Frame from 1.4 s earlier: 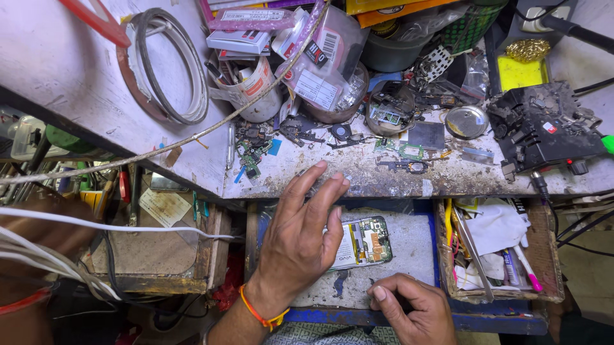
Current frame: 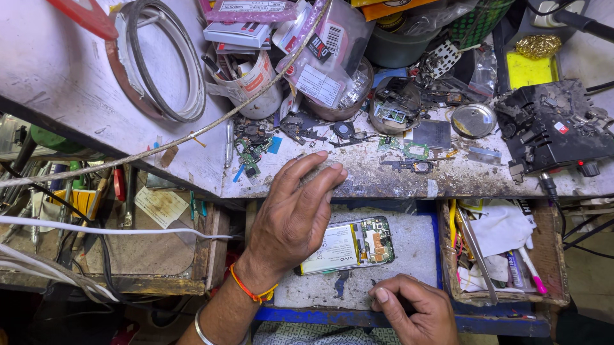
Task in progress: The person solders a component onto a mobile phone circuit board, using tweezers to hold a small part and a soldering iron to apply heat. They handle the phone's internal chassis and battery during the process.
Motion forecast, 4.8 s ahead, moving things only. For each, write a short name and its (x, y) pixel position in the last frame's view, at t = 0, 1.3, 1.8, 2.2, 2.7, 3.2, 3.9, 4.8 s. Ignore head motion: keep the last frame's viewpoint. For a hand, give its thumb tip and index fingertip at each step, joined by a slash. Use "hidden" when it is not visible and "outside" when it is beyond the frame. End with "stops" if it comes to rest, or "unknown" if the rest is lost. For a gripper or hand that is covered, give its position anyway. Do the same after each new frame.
small phone circuit board: (318, 175) hidden (318, 176) hidden hidden hidden (308, 194) hidden
left hand: (328, 195)/(338, 167) (330, 191)/(340, 166) (333, 194)/(347, 164) (332, 190)/(339, 165) (328, 195)/(340, 168) (331, 197)/(342, 170) (326, 190)/(325, 164) outside
right hand: (381, 290)/(377, 294) (381, 292)/(377, 295) (381, 291)/(377, 295) (381, 290)/(377, 294) (381, 291)/(378, 295) (381, 292)/(377, 294) (380, 291)/(376, 293) (419, 323)/(420, 317)

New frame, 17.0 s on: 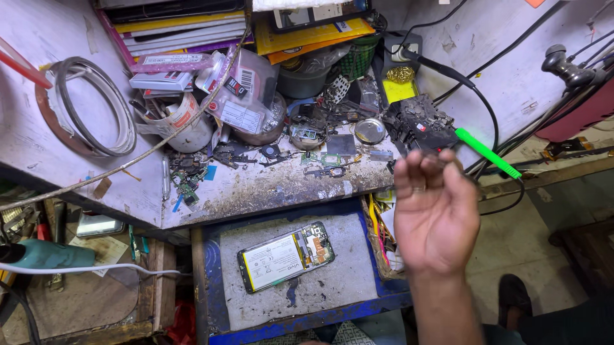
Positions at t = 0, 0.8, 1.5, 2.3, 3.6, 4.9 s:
metal tweezers: hidden (403, 243) (319, 219) (313, 221) stops
left hand: (352, 339)/(361, 325) (291, 272)/(292, 259) (245, 214)/(250, 207) (252, 212)/(256, 205) (251, 211)/(257, 204) (248, 205)/(261, 184)
right hand: (451, 173)/(441, 165) (382, 241)/(390, 228) (304, 212)/(304, 201) (300, 217)/(296, 205) stops

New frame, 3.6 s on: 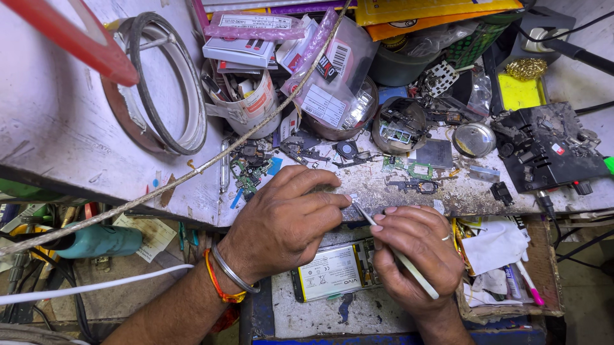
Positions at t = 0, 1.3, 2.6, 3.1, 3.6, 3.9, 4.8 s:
left hand: (325, 223)/(335, 218) (324, 217)/(347, 198) stops
right hand: (379, 236)/(378, 228) (379, 235)/(379, 225) (377, 233)/(382, 223) (384, 235)/(393, 226) (382, 246)/(379, 233) (382, 248)/(377, 240) (384, 235)/(388, 228)

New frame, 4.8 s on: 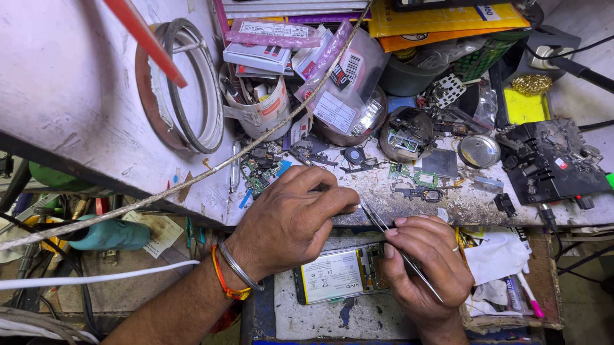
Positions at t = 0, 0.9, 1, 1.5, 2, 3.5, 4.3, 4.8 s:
metal tweezers: (402, 251) (399, 252) (397, 252) (396, 252) (401, 250) (418, 241) (527, 205) (523, 205)
right hand: (388, 240)/(392, 233) (385, 250)/(386, 237) (383, 247)/(385, 235) (387, 251)/(382, 238) (398, 259)/(384, 243) (402, 234)/(406, 221) (506, 197)/(510, 186) (503, 200)/(504, 191)

